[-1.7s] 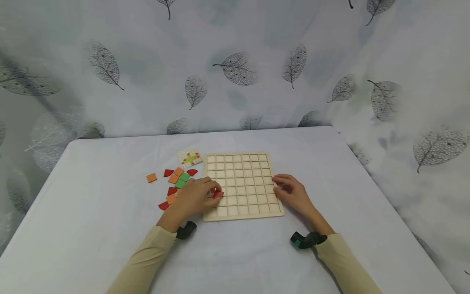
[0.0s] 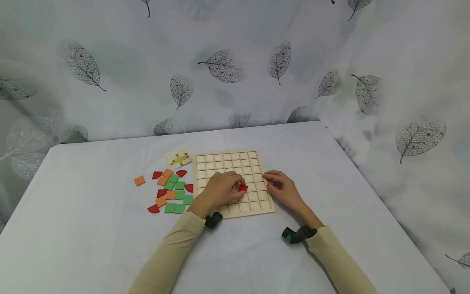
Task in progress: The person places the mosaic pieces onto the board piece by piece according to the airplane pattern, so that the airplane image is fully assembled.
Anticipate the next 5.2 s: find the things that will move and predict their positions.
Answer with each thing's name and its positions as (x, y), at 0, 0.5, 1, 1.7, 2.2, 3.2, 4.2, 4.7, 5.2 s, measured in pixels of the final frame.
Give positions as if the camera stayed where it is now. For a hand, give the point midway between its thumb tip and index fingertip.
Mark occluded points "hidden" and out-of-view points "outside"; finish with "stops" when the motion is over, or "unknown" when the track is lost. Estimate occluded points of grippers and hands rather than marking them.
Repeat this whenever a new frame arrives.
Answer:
red quarter-circle piece: (243, 188) (252, 187) (256, 186) (256, 186) stops
left hand: (246, 189) (254, 189) (258, 187) (257, 186) (261, 186) (258, 186) (239, 185) (226, 183) (208, 183)

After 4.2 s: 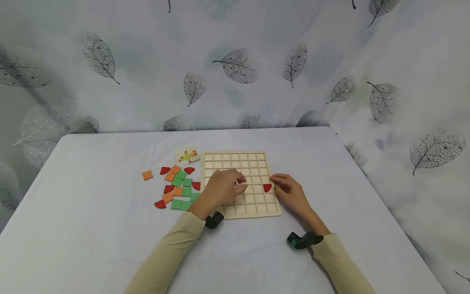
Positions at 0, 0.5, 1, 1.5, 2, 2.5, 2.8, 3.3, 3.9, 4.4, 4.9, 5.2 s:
orange square piece: (177, 191) (177, 191) (177, 191) (177, 191) (177, 191) (177, 191) (177, 191) (177, 191) (178, 184) (186, 183) (200, 180) (208, 179)
left hand: (248, 186) (235, 184) (217, 182) (202, 186) (189, 186) (182, 189) (180, 192) (181, 192) (181, 186) (189, 185) (204, 182) (211, 181)

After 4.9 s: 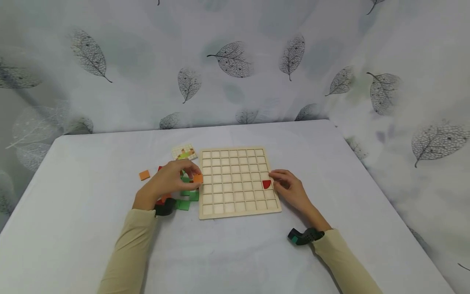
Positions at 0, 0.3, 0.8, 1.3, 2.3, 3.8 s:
orange square piece: (198, 179) (205, 178) (223, 178) (237, 179) (258, 178) (266, 177)
left hand: (201, 181) (208, 180) (226, 180) (242, 181) (262, 181) (268, 177)

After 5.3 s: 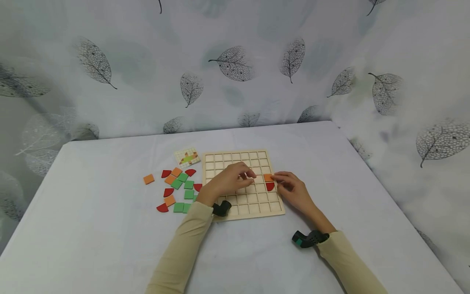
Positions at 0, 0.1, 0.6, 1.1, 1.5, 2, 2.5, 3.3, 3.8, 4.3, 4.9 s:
red quarter-circle piece: (198, 187) (198, 187) hidden hidden hidden (197, 187) (195, 186) (195, 184) (200, 183) (213, 183) (225, 180)
left hand: (256, 181) (252, 180) (238, 181) (224, 183) (212, 183) (203, 189) (201, 188) (197, 187) (204, 185) (216, 186) (228, 183)

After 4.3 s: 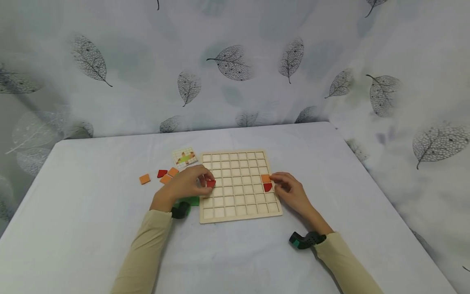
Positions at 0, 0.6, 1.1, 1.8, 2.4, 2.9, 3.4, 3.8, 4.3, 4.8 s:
red quarter-circle piece: (211, 184) (222, 180) (234, 178) (249, 176) (256, 173) (261, 169) (262, 171) stops
left hand: (213, 187) (225, 183) (237, 181) (252, 178) (260, 176) (265, 170) stops

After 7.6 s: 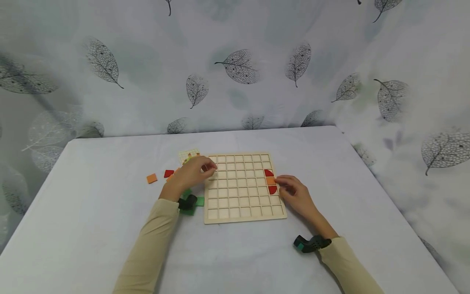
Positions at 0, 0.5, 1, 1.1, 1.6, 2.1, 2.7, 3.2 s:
left hand: (217, 172) (204, 172) (197, 172) (196, 172) (185, 172) stops

